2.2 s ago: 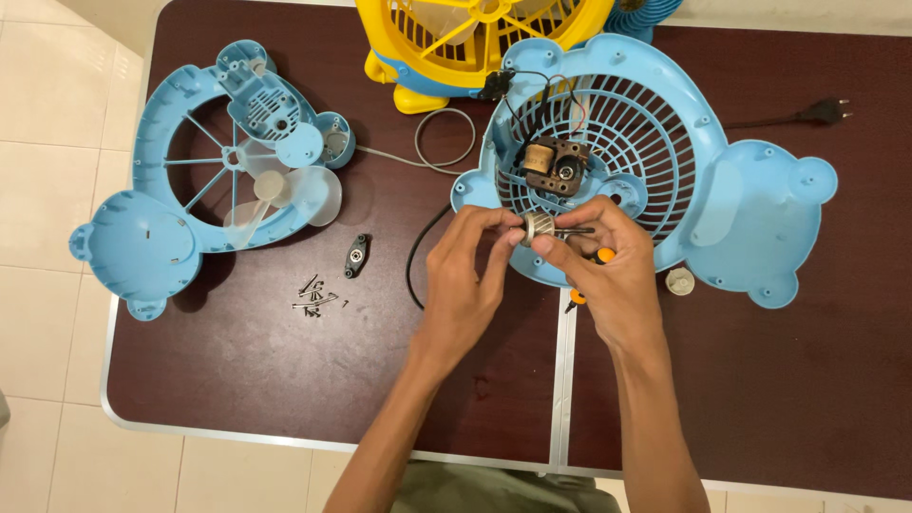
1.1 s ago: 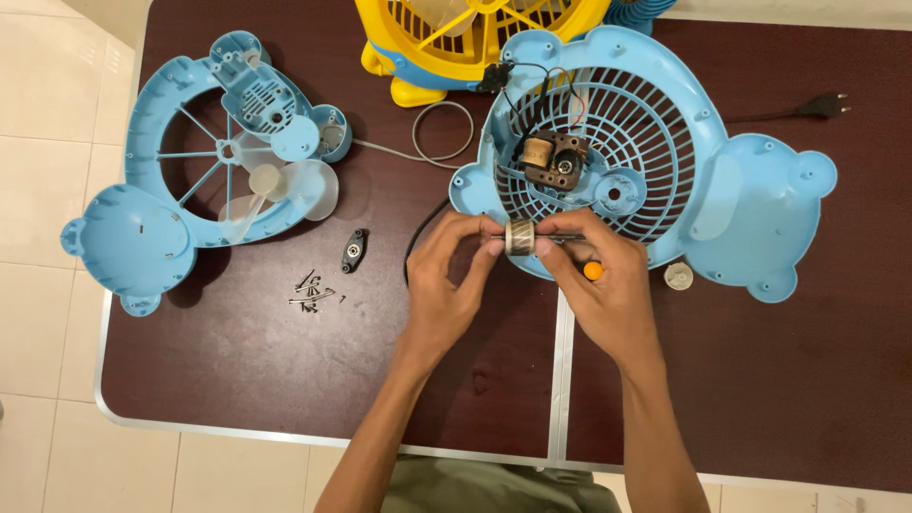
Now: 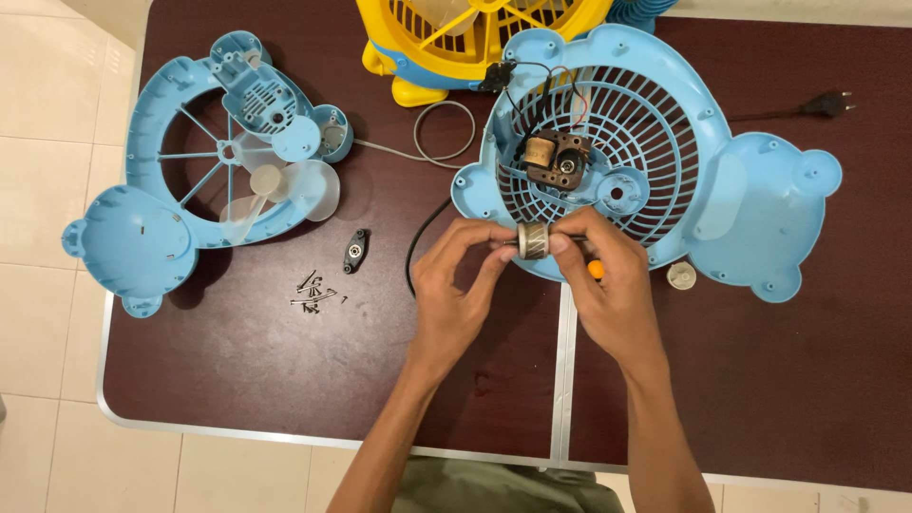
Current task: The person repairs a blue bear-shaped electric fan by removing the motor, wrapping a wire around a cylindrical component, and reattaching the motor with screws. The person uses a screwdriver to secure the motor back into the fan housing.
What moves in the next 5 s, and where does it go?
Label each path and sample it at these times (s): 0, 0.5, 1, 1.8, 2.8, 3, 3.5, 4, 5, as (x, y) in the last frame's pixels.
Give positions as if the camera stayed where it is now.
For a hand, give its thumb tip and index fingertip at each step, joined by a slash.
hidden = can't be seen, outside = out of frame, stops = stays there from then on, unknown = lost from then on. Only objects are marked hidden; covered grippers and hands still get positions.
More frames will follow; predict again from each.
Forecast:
cylindrical metal motor rotor: (533, 241) (547, 237) (575, 219) (582, 224) (550, 228) (542, 233) (531, 234) (530, 238) (526, 240)
blue bear-shaped fan housing with grille: (636, 160) (636, 160) (636, 160) (602, 227) (586, 236) stops
motor stator with copper coil: (556, 160) (556, 160) (556, 160) (556, 160) (523, 238) (522, 242) (519, 244) stops
orange and black screwdriver: (596, 269) (611, 264) (622, 258) (621, 251) hidden hidden hidden hidden (453, 256)
left hand: (514, 248)/(510, 230) (531, 255)/(532, 215) (539, 238)/(546, 206) (540, 327)/(514, 308) (512, 253)/(520, 219) (521, 262)/(524, 219) (520, 267)/(525, 218) (517, 246)/(523, 228) (360, 247)/(357, 231)
right hand: (551, 235)/(551, 239) (562, 234)/(559, 236) (559, 238)/(575, 200) (573, 247)/(582, 206) (545, 248)/(549, 212) (542, 253)/(542, 217) (538, 251)/(534, 217) (541, 235)/(536, 220) (412, 261)/(406, 239)

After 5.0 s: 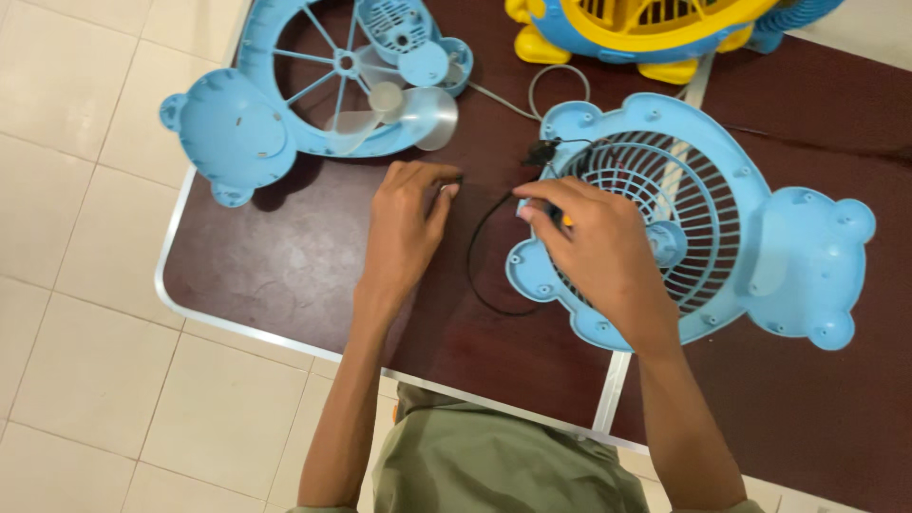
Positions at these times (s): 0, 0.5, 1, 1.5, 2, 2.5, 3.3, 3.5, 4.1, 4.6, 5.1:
black motor bearing bracket: (463, 186) (456, 186) (571, 173) (651, 196) (624, 216) (624, 219) (612, 223) stops
orange and black screwdriver: (566, 219) (597, 214) (630, 209) (713, 216) (675, 227) (675, 230) (711, 220) (708, 211) (660, 186) (439, 222) (443, 215)
left hand: (451, 189)/(453, 172) (455, 208)/(449, 187) (556, 191)/(549, 177) (621, 213)/(620, 192) (612, 240)/(621, 195) (617, 232)/(624, 203) (599, 245)/(616, 200) (600, 244)/(618, 199) (548, 216)/(550, 187) (374, 243)/(372, 229) (372, 241)/(372, 236)
right hand: (521, 214)/(519, 190) (481, 212)/(479, 195) (571, 197)/(582, 142) (654, 206)/(652, 166) (625, 228)/(619, 183) (627, 230)/(621, 184) (704, 206)/(706, 150) (713, 194)/(713, 158) (689, 163)/(696, 142) (422, 209)/(431, 197) (432, 190)/(438, 182)

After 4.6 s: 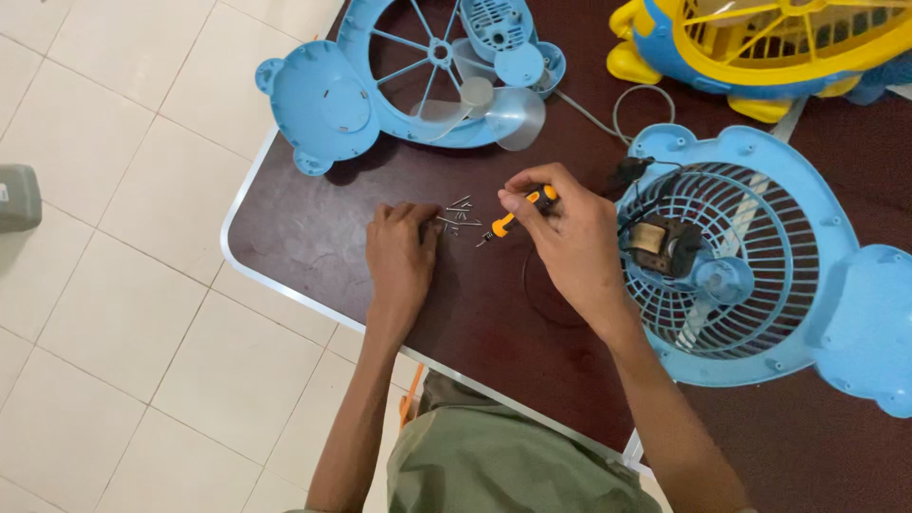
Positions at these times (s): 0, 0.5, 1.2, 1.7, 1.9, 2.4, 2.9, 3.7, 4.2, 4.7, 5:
motor stator with copper coil: (663, 244) (663, 244) (663, 244) (663, 244) (663, 244) (669, 261) (662, 266) (658, 257) stops
black motor bearing bracket: (685, 247) (685, 247) (685, 247) (685, 247) (685, 247) (685, 262) (673, 266) (670, 258) stops
orange and black screwdriver: (519, 214) (523, 208) (548, 209) (810, 242) (831, 244) (818, 254) (820, 259) (780, 242) (776, 240) (766, 231) (775, 225)
small metal screw: hidden hidden hidden (686, 229) (707, 231) (717, 224) hidden hidden hidden hidden hidden
left hand: (436, 223)/(437, 209) (434, 221)/(435, 215) (440, 208)/(439, 203) (669, 237)/(682, 217) (696, 234)/(712, 224) (674, 241)/(697, 235) (670, 244)/(701, 239) (675, 232)/(702, 209) (657, 233)/(696, 213) (659, 243)/(691, 206) (658, 286)/(673, 230)
right hand: (506, 198)/(515, 188) (518, 181)/(524, 173) (547, 186)/(549, 179) (893, 205)/(861, 207) (845, 243)/(854, 228) (818, 253)/(838, 239) (814, 256)/(843, 235) (764, 246)/(781, 228) (757, 243)/(774, 226) (747, 238)/(776, 219) (741, 235)/(776, 222)

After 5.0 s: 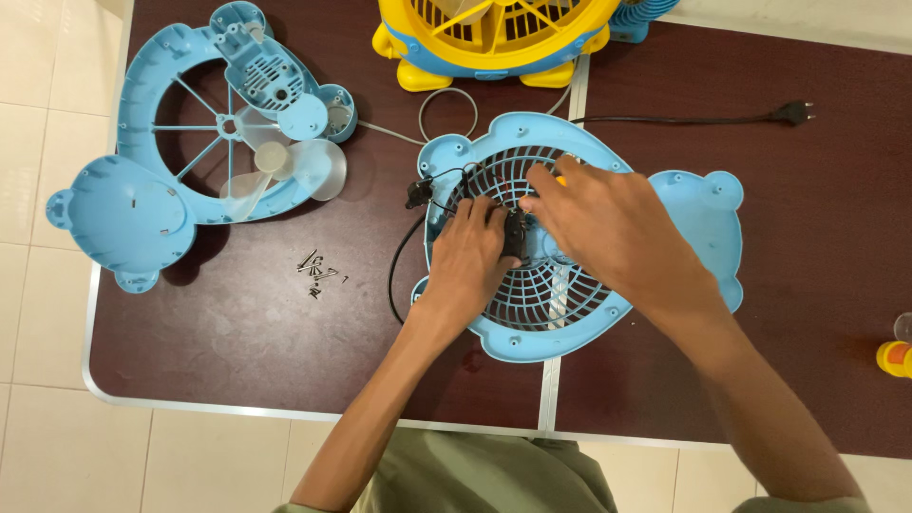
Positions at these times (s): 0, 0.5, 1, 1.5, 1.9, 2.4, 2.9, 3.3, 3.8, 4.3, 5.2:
orange and black screwdriver: (549, 190) (529, 207) stops
right hand: (528, 208)/(549, 187) (526, 203)/(563, 191) (527, 220)/(538, 188) (533, 217)/(534, 189) (524, 212)/(538, 180) (517, 211)/(557, 193) (517, 211)/(562, 198) (534, 225)/(540, 201) (530, 224)/(536, 192) (527, 222)/(536, 191) (518, 229)/(540, 186)

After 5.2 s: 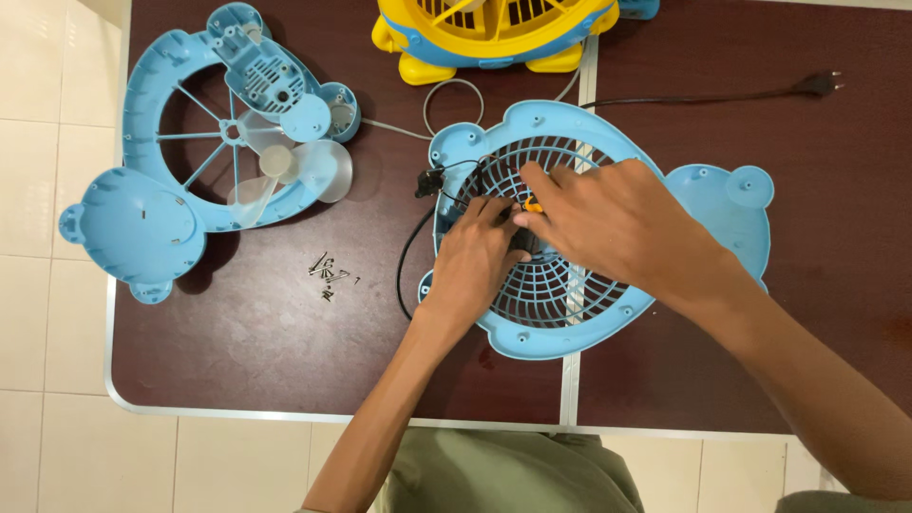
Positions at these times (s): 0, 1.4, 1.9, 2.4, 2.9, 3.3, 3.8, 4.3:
right hand: (526, 228)/(547, 182) (552, 219)/(533, 185) (527, 222)/(535, 180) (521, 208)/(558, 179) (525, 206)/(563, 187) (547, 206)/(552, 180) stops

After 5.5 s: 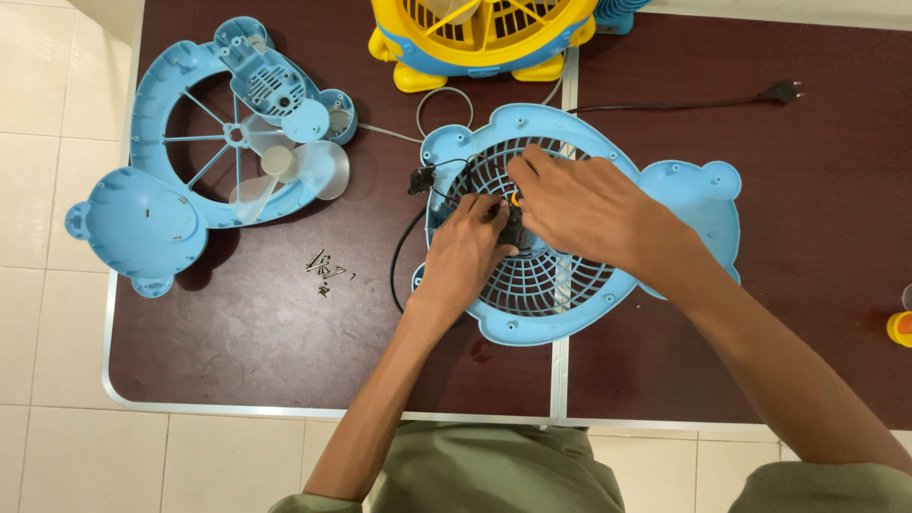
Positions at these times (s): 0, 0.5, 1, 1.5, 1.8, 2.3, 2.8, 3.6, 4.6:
right hand: (531, 204)/(534, 181) (512, 203)/(545, 184) (513, 195)/(554, 187) (543, 207)/(535, 185) (512, 194)/(552, 182) (528, 213)/(545, 188) (545, 209)/(556, 189) (557, 200)/(550, 178) (527, 208)/(542, 182)

